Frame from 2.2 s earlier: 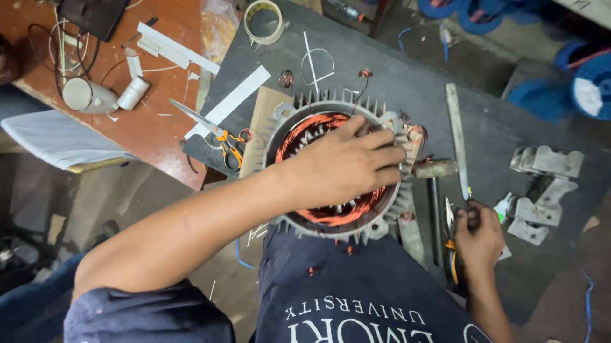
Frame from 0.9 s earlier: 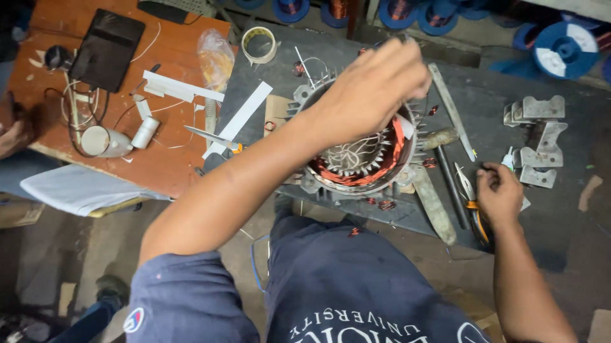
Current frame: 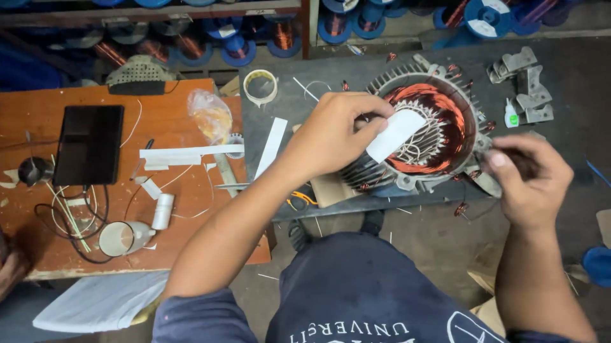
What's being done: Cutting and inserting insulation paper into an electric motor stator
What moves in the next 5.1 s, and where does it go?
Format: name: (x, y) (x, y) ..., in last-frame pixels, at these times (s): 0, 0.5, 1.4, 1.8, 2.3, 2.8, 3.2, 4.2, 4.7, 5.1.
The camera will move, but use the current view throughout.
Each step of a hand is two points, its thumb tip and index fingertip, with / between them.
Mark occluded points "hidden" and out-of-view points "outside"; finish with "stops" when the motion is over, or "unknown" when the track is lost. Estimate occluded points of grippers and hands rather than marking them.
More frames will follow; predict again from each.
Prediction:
small rounded white insulation paper piece: (394, 134) (413, 130) hidden hidden (276, 237) (341, 197) (440, 116) (409, 118) stops
orange-handled scissors: (250, 187) (250, 187) (250, 187) (250, 187) (250, 187) (250, 187) (250, 187) (250, 187) (265, 190) (282, 215)
long wide white insulation paper strip: (271, 149) (271, 149) (271, 149) (271, 149) (271, 149) (271, 149) (271, 149) (271, 149) (270, 154) (266, 171)
left hand: (386, 120)/(396, 120) (354, 117)/(352, 102) (396, 149)/(396, 145) (365, 136)/(359, 119) (288, 230)/(284, 224) (352, 197)/(349, 185) (414, 132)/(433, 112) (226, 261)/(225, 265) (258, 191)/(246, 185) (257, 207)/(251, 197)
right hand: (492, 154)/(496, 143) (444, 111)/(440, 85) (483, 121)/(472, 111) (416, 139)/(397, 143) (414, 138)/(400, 137) (433, 140)/(415, 129) (523, 103)/(501, 91) (404, 235)/(412, 241) (298, 204)/(287, 189) (307, 233)/(298, 207)

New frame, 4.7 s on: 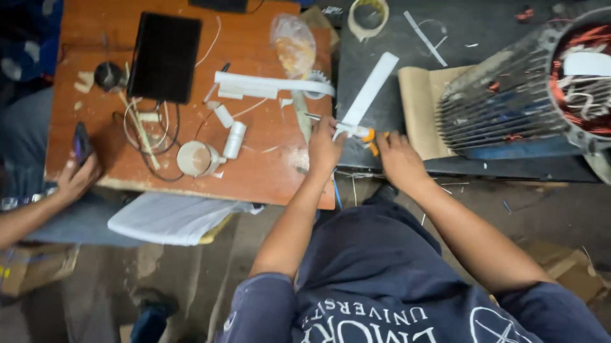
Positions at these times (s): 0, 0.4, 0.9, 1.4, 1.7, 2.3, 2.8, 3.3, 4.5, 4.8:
orange-handled scissors: (359, 131) (375, 160) (429, 173) (420, 166) (416, 157) (440, 159) (440, 156) (427, 158) (421, 161) (418, 159)
long wide white insulation paper strip: (368, 93) (356, 113) (341, 100) (372, 103) (352, 107) (374, 117) (372, 116) (363, 116) (360, 112) (345, 102)
left hand: (345, 134)/(333, 125) (340, 150)/(330, 140) (360, 125)/(350, 120) (411, 109)/(389, 90) (413, 116)/(392, 98) (437, 122)/(419, 108) (436, 124)/(418, 110) (427, 126)/(408, 110) (415, 136)/(400, 116) (413, 134)/(399, 114)
right hand: (387, 153)/(378, 135) (396, 183)/(388, 156) (428, 220)/(424, 180) (412, 222)/(407, 177) (394, 208)/(402, 165) (421, 215)/(417, 176) (422, 209)/(418, 174) (406, 208)/(410, 172) (404, 208)/(406, 172) (401, 206)/(402, 171)

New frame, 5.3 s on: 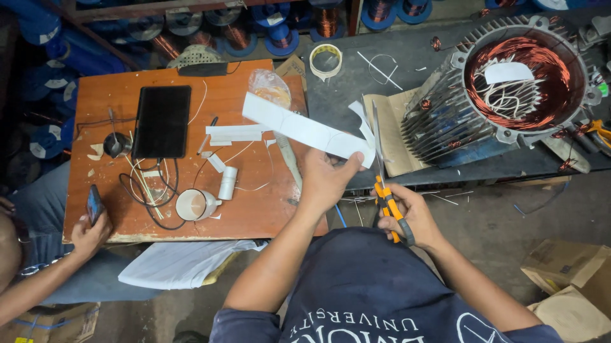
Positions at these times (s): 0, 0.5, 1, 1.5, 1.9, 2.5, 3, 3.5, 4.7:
long wide white insulation paper strip: (307, 131) (300, 128) (344, 97) (327, 123) (321, 117) (319, 114) (317, 108) (325, 111) (326, 95)
left hand: (363, 154)/(355, 142) (353, 153)/(344, 143) (322, 155)/(320, 151) (352, 146)/(344, 138) (359, 146)/(349, 142) (355, 146)/(346, 144) (348, 150)/(341, 147) (346, 153)/(342, 150) (339, 141)/(321, 117)
right hand: (375, 226)/(374, 191) (381, 213)/(380, 191) (383, 220)/(382, 188) (370, 224)/(362, 194) (370, 218)/(363, 191) (366, 218)/(362, 188) (369, 224)/(367, 190) (367, 225)/(366, 190) (379, 232)/(371, 192)

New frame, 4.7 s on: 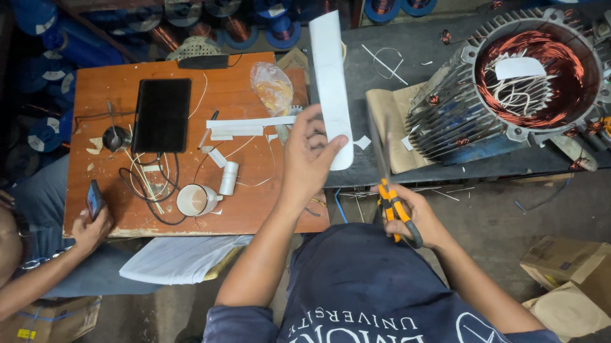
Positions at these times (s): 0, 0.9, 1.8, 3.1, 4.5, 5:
orange-handled scissors: (385, 184) (371, 171) (369, 171) (367, 172) (369, 183) (364, 182)
long wide white insulation paper strip: (332, 91) (376, 90) (358, 94) (359, 90) (386, 108) (393, 116)
left hand: (345, 137)/(327, 113) (360, 146)/(347, 133) (356, 150)/(346, 134) (350, 149)/(342, 135) (333, 150)/(338, 145) (330, 150)/(337, 145)
right hand: (384, 230)/(376, 190) (370, 223)/(360, 192) (371, 226)/(364, 195) (363, 219)/(360, 188) (371, 225)/(368, 186) (362, 221)/(362, 188)

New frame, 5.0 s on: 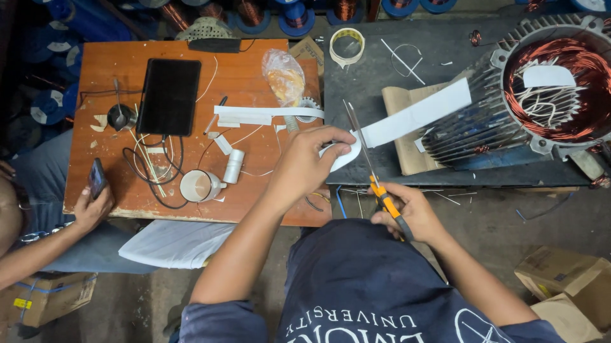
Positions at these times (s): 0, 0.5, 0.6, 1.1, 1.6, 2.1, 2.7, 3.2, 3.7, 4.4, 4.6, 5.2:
orange-handled scissors: (374, 181) (368, 182) (380, 187) (428, 215) (411, 192) (400, 168) (410, 162) (402, 168) (400, 175) (393, 180) stops
long wide white insulation paper strip: (413, 115) (394, 133) (394, 133) (400, 135) (361, 105) (357, 118) (368, 125) (357, 120) (354, 114) (356, 111) (358, 105) (359, 102)
small curved white paper cutout: hidden (327, 141) (327, 140) (373, 140) (368, 137) (376, 143) (390, 145) (375, 144) (368, 146) (360, 150) (360, 148) (357, 146)
left hand: (347, 147)/(354, 142) (329, 139)/(332, 123) (331, 135)/(332, 117) (378, 139)/(382, 135) (364, 117)/(359, 112) (366, 124)/(352, 125) (387, 126)/(373, 125) (372, 126)/(355, 118) (369, 126)/(352, 119) (365, 126)/(351, 126) (365, 125)/(350, 124) (363, 120)/(349, 119)
right hand: (370, 221)/(372, 186) (362, 208)/(365, 194) (374, 218)/(377, 197) (417, 247)/(422, 220) (398, 227)/(403, 196) (384, 209)/(384, 176) (390, 199)/(392, 171) (386, 207)/(390, 176) (386, 214)/(390, 181) (384, 219)/(386, 185) stops

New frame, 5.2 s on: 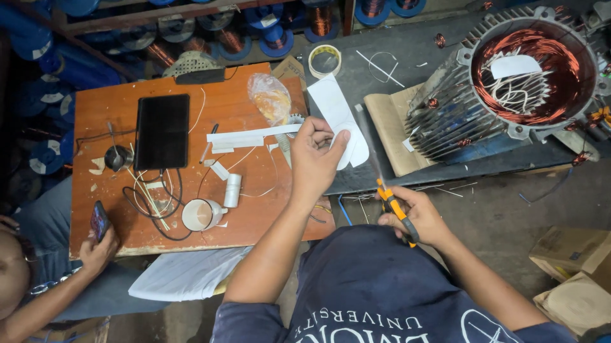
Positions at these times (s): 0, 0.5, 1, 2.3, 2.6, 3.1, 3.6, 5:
orange-handled scissors: (381, 184) (382, 181) (381, 172) (381, 179) (381, 179) (382, 181) (381, 180) (417, 193)
long wide white insulation paper strip: (338, 116) (361, 114) (379, 122) (380, 130) (380, 131) (394, 136) (399, 132) (338, 144)
small curved white paper cutout: hidden hidden hidden hidden hidden hidden (348, 151) (325, 129)
left hand: (345, 132)/(332, 133) (345, 135)/(341, 120) (361, 145)/(354, 131) (362, 147)/(361, 135) (359, 146)/(362, 135) (357, 145)/(360, 134) (356, 143)/(359, 131) (326, 129)/(329, 133)
right hand: (378, 222)/(376, 190) (382, 227)/(373, 184) (375, 222)/(369, 180) (373, 219)/(372, 186) (375, 219)/(374, 185) (380, 221)/(379, 186) (377, 218)/(377, 186) (408, 224)/(414, 197)

